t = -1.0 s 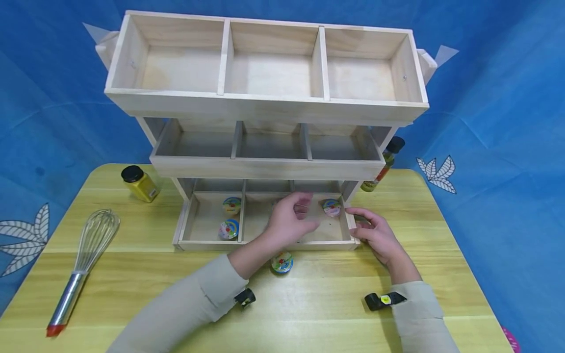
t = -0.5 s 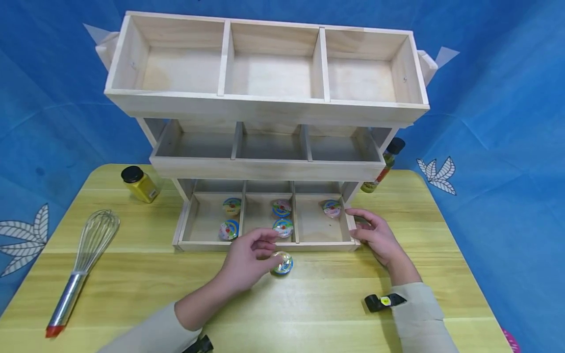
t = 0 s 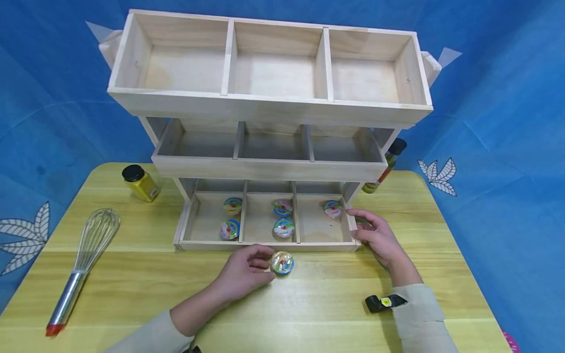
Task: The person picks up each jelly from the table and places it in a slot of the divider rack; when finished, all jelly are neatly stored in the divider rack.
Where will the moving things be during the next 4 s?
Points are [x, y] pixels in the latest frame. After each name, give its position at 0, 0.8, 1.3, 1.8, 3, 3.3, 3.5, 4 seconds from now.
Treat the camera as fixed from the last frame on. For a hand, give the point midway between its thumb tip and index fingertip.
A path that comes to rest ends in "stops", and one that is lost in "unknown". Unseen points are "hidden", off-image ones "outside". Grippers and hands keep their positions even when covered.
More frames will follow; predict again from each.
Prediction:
small jelly cup with a colorful lid: [282, 263] [292, 272] [293, 273] [299, 277] [338, 222] [339, 225] [337, 227] [336, 231]
left hand: [276, 264] [286, 275] [295, 275] [302, 278] [340, 224] [341, 226] [340, 229] [338, 231]

